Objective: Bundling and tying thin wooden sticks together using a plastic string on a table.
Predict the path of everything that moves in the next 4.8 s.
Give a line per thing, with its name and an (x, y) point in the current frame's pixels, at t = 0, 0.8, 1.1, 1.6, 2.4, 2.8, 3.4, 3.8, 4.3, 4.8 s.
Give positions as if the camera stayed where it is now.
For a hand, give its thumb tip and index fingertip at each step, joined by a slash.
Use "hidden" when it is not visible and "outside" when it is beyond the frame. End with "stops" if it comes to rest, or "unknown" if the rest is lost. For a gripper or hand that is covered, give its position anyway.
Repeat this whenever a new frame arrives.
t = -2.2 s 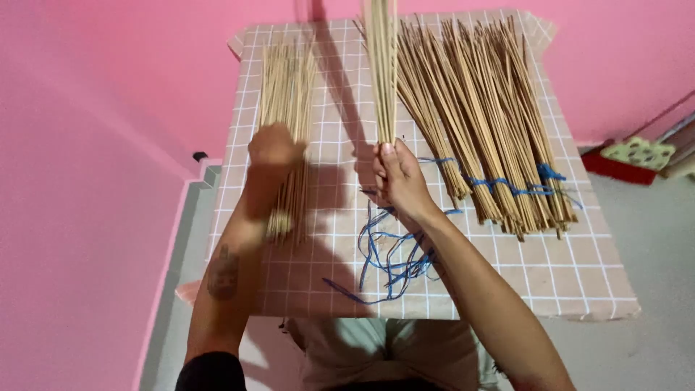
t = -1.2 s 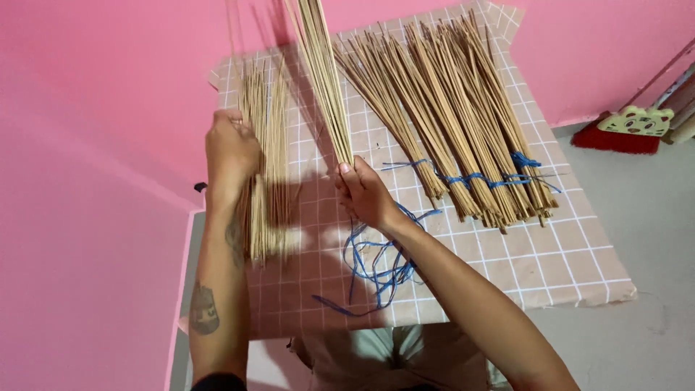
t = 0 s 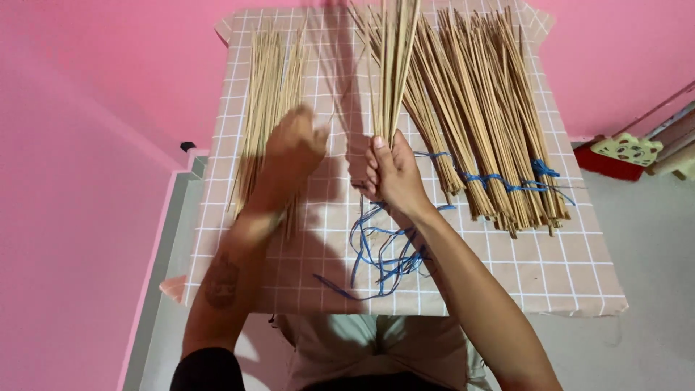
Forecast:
bundle of thin wooden sticks: (390, 85) (369, 83) (375, 82) (380, 81) (370, 79) (383, 75) (350, 42) (312, 64) (352, 82) (344, 74)
single thin wooden stick: hidden (348, 85) (353, 81) (363, 76) hidden hidden hidden hidden hidden hidden
single thin wooden stick: hidden hidden hidden hidden (327, 92) (342, 71) hidden hidden hidden hidden
left hand: (328, 124)/(313, 123) (347, 89)/(348, 89) (349, 87)/(347, 85) (297, 146)/(287, 151) (328, 92)/(333, 98) (343, 92)/(345, 93) (374, 60)/(387, 65) (357, 37)/(332, 99) (385, 70)/(372, 117) (365, 58)/(380, 44)
right hand: (381, 140)/(378, 149) (367, 146)/(359, 150) (372, 144)/(362, 148) (378, 143)/(369, 144) (365, 145)/(355, 155) (369, 147)/(358, 155) (354, 153)/(351, 168) (332, 190)/(333, 185) (328, 191)/(323, 171) (353, 160)/(353, 172)

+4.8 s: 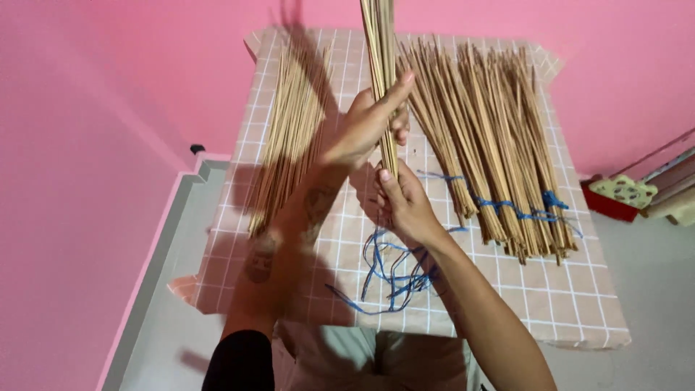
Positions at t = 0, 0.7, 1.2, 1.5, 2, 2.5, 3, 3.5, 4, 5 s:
bundle of thin wooden sticks: (383, 92) (392, 86) (404, 82) (381, 89) (407, 80) (421, 96) (376, 89) (370, 162) (373, 162) (373, 200)
single thin wooden stick: hidden hidden (330, 68) (349, 59) hidden hidden hidden hidden hidden hidden
left hand: (409, 80)/(417, 69) (315, 146)/(313, 144) (321, 90)/(325, 75) (352, 67)/(347, 50) (441, 104)/(417, 129) (439, 123)/(413, 151) (410, 77)/(388, 126) (382, 188)/(379, 203) (388, 172)/(383, 194) (379, 81)/(377, 103)
right hand: (382, 173)/(380, 184) (396, 161)/(387, 163) (400, 159)/(389, 158) (382, 167)/(370, 169) (366, 170)/(371, 175) (364, 162)/(368, 162) (364, 190)/(362, 169) (357, 244)/(344, 268) (367, 229)/(361, 236) (382, 286)/(367, 296)

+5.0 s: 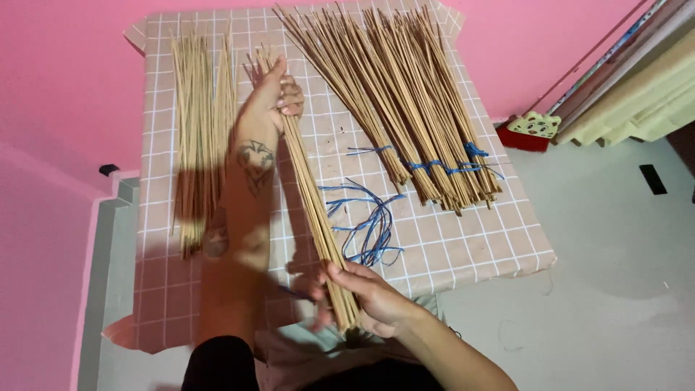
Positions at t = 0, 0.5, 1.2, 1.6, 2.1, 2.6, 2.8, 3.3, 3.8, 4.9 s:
bundle of thin wooden sticks: (305, 185) (300, 165) (322, 162) (399, 150) (408, 139) (422, 150) (420, 153) (416, 150) (405, 137) (419, 121)
piece of blue plastic string: hidden hidden hidden hidden (360, 207) (326, 212) (320, 211) (298, 194) (318, 157) (251, 103)
left hand: (284, 56)/(288, 81) (286, 51)/(279, 62) outside/(282, 27) (326, 139)/(319, 125) (355, 214)/(354, 210) (322, 218)/(331, 210) (315, 230)/(326, 199) (296, 209)/(308, 148) (318, 166)/(326, 154) (243, 113)/(236, 94)
right hand: (330, 269)/(318, 283) (309, 254)/(319, 291) (337, 244)/(327, 251) (412, 213)/(419, 240) (414, 177)/(418, 204) (428, 183)/(432, 207) (424, 187)/(431, 209) (423, 187)/(428, 211) (412, 185)/(414, 207) (404, 171)/(388, 185)

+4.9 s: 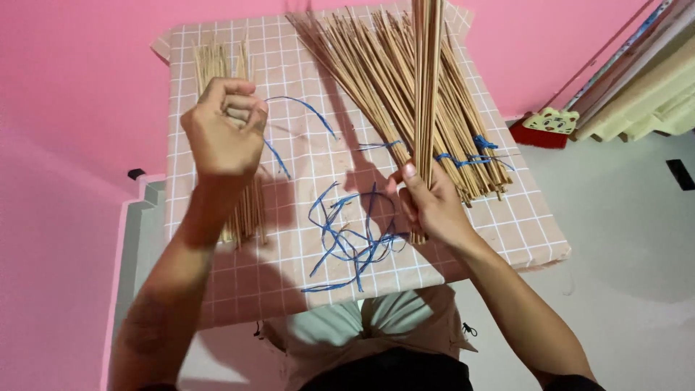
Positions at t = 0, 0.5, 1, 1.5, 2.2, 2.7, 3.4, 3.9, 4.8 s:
bundle of thin wooden sticks: (425, 114) (353, 102) (329, 119) (302, 125) (310, 117) (314, 123) stops
piece of blue plastic string: (267, 101) (333, 147) (318, 166) (307, 167) (313, 157) (320, 158) (329, 144) (336, 164) (328, 159)
left hand: (260, 111)/(254, 93) (331, 157)/(327, 137) (312, 171)/(315, 162) (304, 165)/(309, 159) (301, 151)/(291, 139) (318, 158)/(315, 151) (317, 159)/(318, 148) (319, 161)/(327, 160) (326, 161)/(327, 148)
right hand: (410, 162)/(395, 176) (341, 138)/(336, 149) (319, 158)/(322, 169) (311, 173)/(316, 192) (306, 162)/(328, 166) (344, 156)/(332, 148) (348, 151)/(353, 114) (339, 149)/(342, 146) (331, 153)/(331, 156)

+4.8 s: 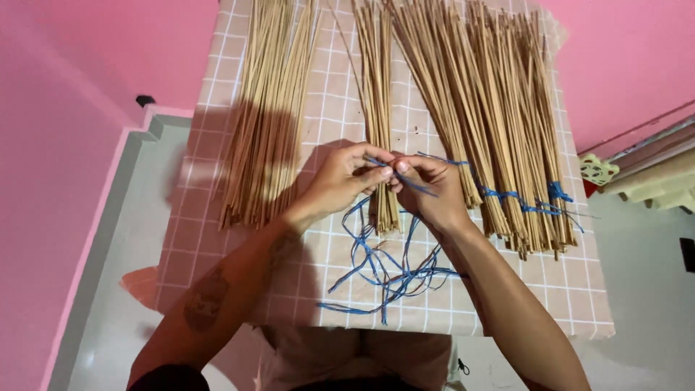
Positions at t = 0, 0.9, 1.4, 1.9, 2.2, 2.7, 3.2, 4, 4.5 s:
piece of blue plastic string: (391, 168) (399, 172) (394, 179) (391, 169) (389, 169) (385, 176) (376, 181) (380, 181) (382, 175)
left hand: (390, 171)/(392, 153) (394, 171)/(394, 162) (396, 175)/(396, 169) (383, 157)/(381, 154) (378, 166)/(375, 165) (360, 158)/(353, 159) (361, 157)/(357, 164) (371, 181)/(370, 157) (368, 175)/(363, 176)
right hand: (398, 162)/(396, 165) (403, 164)/(399, 159) (378, 199)/(387, 187) (386, 176)/(386, 167) (398, 174)/(396, 161) (427, 179)/(425, 187) (408, 163)/(402, 177) (392, 193)/(390, 181) (389, 178)/(389, 178)

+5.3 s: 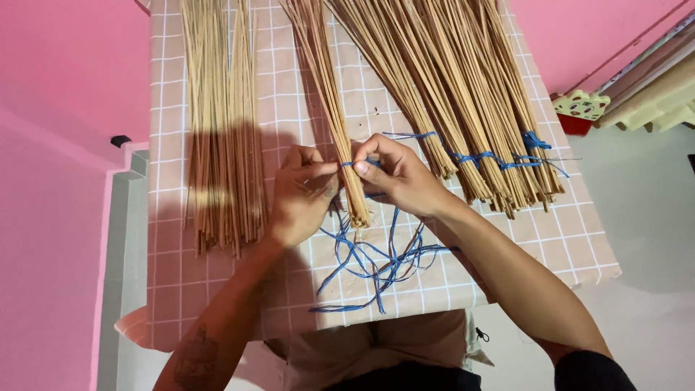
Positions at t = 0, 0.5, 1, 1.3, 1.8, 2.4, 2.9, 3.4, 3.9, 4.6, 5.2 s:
bundle of thin wooden sticks: (333, 111) (335, 108) (332, 114) (340, 107) (327, 97) (323, 101) (323, 118) stops
piece of blue plastic string: (349, 164) (355, 162) (350, 166) (353, 165) hidden hidden hidden (341, 166) (351, 174) (347, 158) (343, 145)
left hand: (340, 178)/(345, 172) (343, 181)/(352, 165) (346, 184)/(350, 168) (349, 190)/(351, 172) (340, 140)/(329, 133) (349, 150)/(337, 136) (337, 189)/(337, 157) (340, 183)/(338, 151) (347, 174)/(347, 167) (346, 168)/(339, 167) (336, 153)/(333, 148)
right hand: (359, 162)/(362, 161) (363, 160)/(363, 156) (367, 161)/(368, 163) (354, 166)/(354, 170) (339, 181)/(347, 171) (338, 209)/(344, 173) (330, 192)/(337, 171) (338, 172)/(345, 174) (358, 185)/(353, 175) (367, 155)/(377, 168) (356, 162)/(354, 151)

